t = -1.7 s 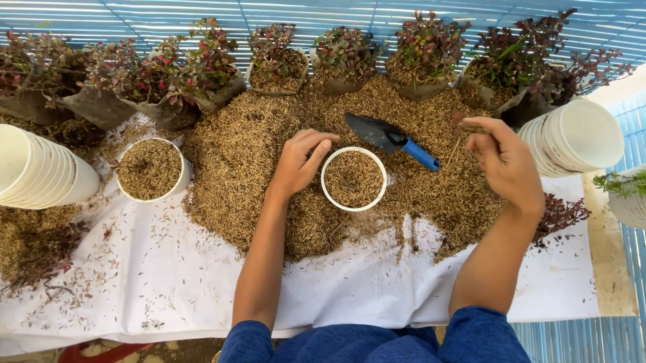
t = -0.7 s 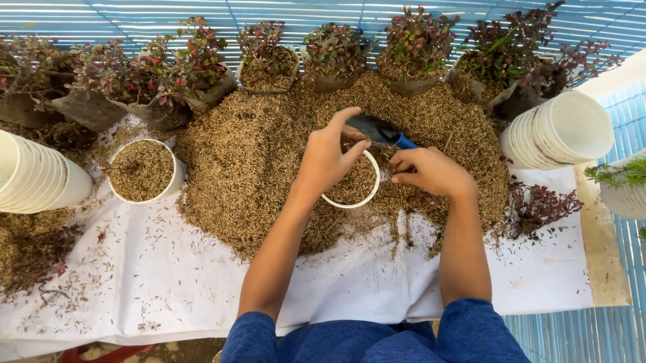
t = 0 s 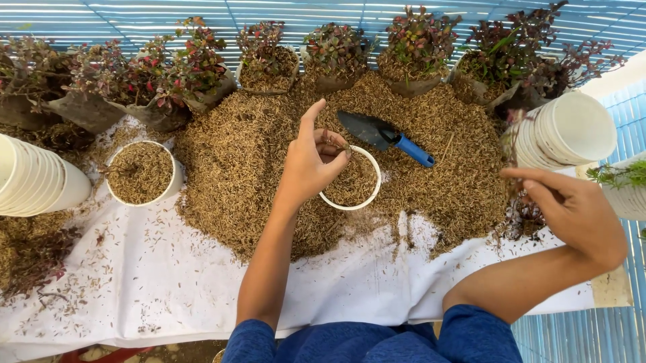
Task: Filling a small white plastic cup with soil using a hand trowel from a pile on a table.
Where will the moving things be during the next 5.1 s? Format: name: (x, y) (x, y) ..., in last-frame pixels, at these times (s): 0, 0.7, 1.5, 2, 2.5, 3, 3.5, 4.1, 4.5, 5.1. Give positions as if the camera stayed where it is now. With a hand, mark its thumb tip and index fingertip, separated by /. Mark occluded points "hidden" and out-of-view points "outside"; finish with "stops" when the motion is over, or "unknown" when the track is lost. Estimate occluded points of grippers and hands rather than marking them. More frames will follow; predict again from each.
black hand trowel with blue handle: (384, 136) (384, 136) (384, 136) (384, 136) (384, 135) (424, 133) (414, 138) (415, 137) (391, 123) (420, 133)
small plant cutting with thin stem: (335, 147) (329, 154) (344, 163) (347, 169) (340, 169) stops
small sprig with dark red leaves: (514, 131) (512, 152) stops
left hand: (346, 153)/(324, 100) (346, 165)/(338, 126) (337, 172)/(347, 137) (342, 174)/(343, 168) (346, 177)/(346, 169) (344, 176)/(343, 166) (343, 178)/(343, 166) (343, 178)/(344, 169) stops
right hand: (528, 183)/(507, 174) (507, 184)/(507, 181) (355, 174)/(351, 167) (353, 175)/(360, 166) (394, 152)/(399, 135) (397, 152)/(392, 143) (388, 152)/(380, 145) (391, 141)/(385, 131) (366, 137)/(358, 129) (392, 141)/(385, 133)

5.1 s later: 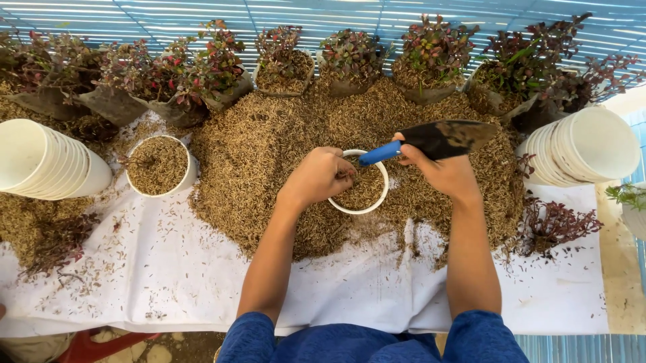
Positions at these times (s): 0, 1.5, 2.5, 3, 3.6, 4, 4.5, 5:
black hand trowel with blue handle: (426, 141) (426, 166) (434, 122) (448, 153) (457, 147) (426, 147) (415, 148) (423, 163)
left hand: (350, 183)/(352, 176) (352, 185)/(354, 178) (350, 189)/(353, 178) (349, 184)/(357, 173) (327, 165)/(334, 159) (330, 168)/(338, 158) (331, 170)/(336, 157) (328, 182)/(333, 165)
right hand: (401, 148)/(394, 140) (404, 166)/(395, 160) (413, 122)/(410, 115) (451, 146)/(460, 152) (460, 148)/(468, 148) (428, 143)/(434, 147) (413, 143)/(418, 152) (419, 152)/(426, 164)

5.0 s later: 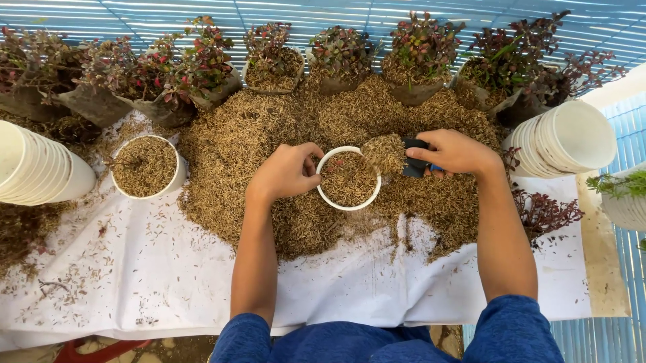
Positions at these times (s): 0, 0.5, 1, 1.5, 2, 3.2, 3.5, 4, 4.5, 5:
black hand trowel with blue handle: (413, 157) (404, 153) (397, 147) (392, 144) (385, 138) (401, 139) (417, 136) (406, 150) (393, 145) (377, 141)
left hand: (320, 180)/(324, 162) (319, 169)/(330, 151) (321, 158)/(329, 144) (321, 165)/(329, 146) (318, 168)/(328, 150) (320, 169)/(328, 156) (320, 170)/(327, 154) (317, 166)/(326, 152) (316, 166)/(327, 146) (318, 157)/(327, 139)
right hand: (409, 147)/(416, 159) (400, 143)/(411, 153) (392, 139)/(405, 148) (387, 139)/(397, 144) (385, 133)/(388, 130) (397, 133)/(408, 143) (414, 127)/(424, 144) (400, 142)/(417, 153) (387, 139)/(405, 147) (369, 140)/(394, 143)

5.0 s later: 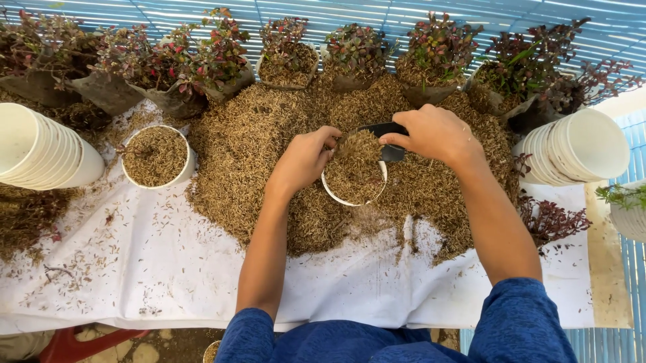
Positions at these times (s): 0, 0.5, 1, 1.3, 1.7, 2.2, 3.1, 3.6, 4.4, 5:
black hand trowel with blue handle: (389, 140) (383, 137) (434, 158) (448, 134) (429, 138) (418, 132) (415, 118) (434, 114) (434, 177) (400, 182)
small plant cutting with thin stem: (377, 175) (377, 175) (377, 175) (377, 175) (377, 175) hidden hidden hidden (358, 153) (359, 152)
left hand: (328, 153)/(338, 136) (327, 156)/(330, 136) (326, 162)/(330, 146) (353, 208)/(346, 133) (359, 197)/(351, 134) (344, 179)/(339, 131) (325, 164)/(331, 162) (322, 166)/(326, 161) (354, 171)/(355, 164) (352, 166)/(357, 162)
right hand: (381, 139)/(405, 142) (382, 136)/(408, 138) (444, 155)/(453, 151) (442, 137)/(440, 157) (429, 136)/(417, 150) (411, 138)/(404, 138) (402, 121)/(397, 124) (420, 118)/(412, 123) (416, 174)/(412, 175) (392, 177)/(384, 181)

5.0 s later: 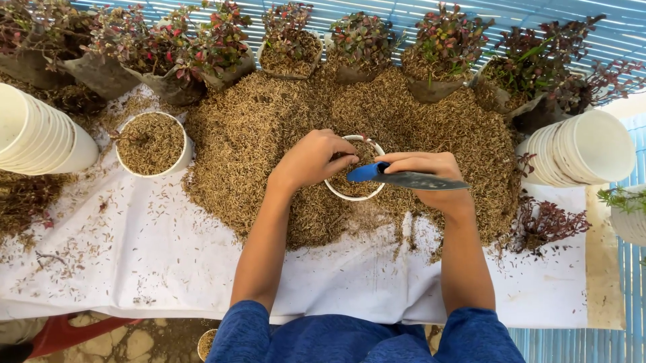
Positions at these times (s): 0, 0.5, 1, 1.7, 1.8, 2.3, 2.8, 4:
black hand trowel with blue handle: (404, 177) (417, 176) (428, 148) (423, 132) (430, 130) (437, 130) (426, 135) (425, 134)
left hand: (355, 160)/(360, 156) (356, 163)/(360, 158) (345, 159)/(349, 145) (328, 169)/(322, 164) (328, 164)/(324, 159) (329, 164)/(333, 143) (330, 145)/(343, 129) (326, 156)/(329, 140)
right hand: (396, 173)/(388, 177) (405, 180)/(403, 181) (417, 155)/(420, 166) (416, 142)/(423, 168) (420, 139)/(425, 165) (420, 135)/(427, 162) (416, 137)/(429, 169) (411, 137)/(428, 172)

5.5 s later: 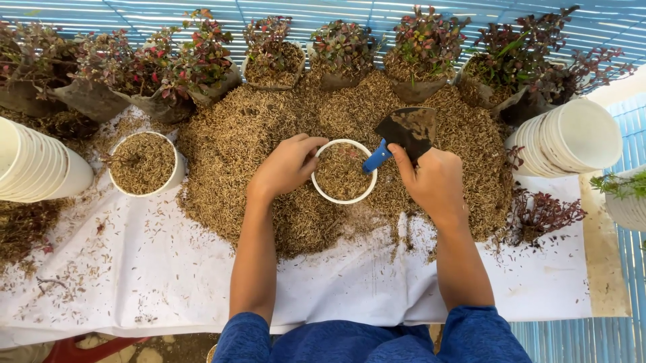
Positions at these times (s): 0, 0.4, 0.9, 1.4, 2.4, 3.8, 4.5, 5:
left hand: (315, 159)/(326, 144) (317, 162)/(326, 146) (311, 162)/(325, 139) (319, 150)/(330, 133) (317, 169)/(320, 155) (314, 161)/(322, 148) (314, 157)/(325, 141) (323, 145)/(331, 137)
right hand: (393, 144)/(418, 179) (393, 140)/(415, 173) (395, 140)/(415, 171) (397, 141)/(415, 172) (402, 140)/(399, 157) (384, 146)/(399, 166) (384, 141)/(390, 158) (384, 140)/(393, 165)

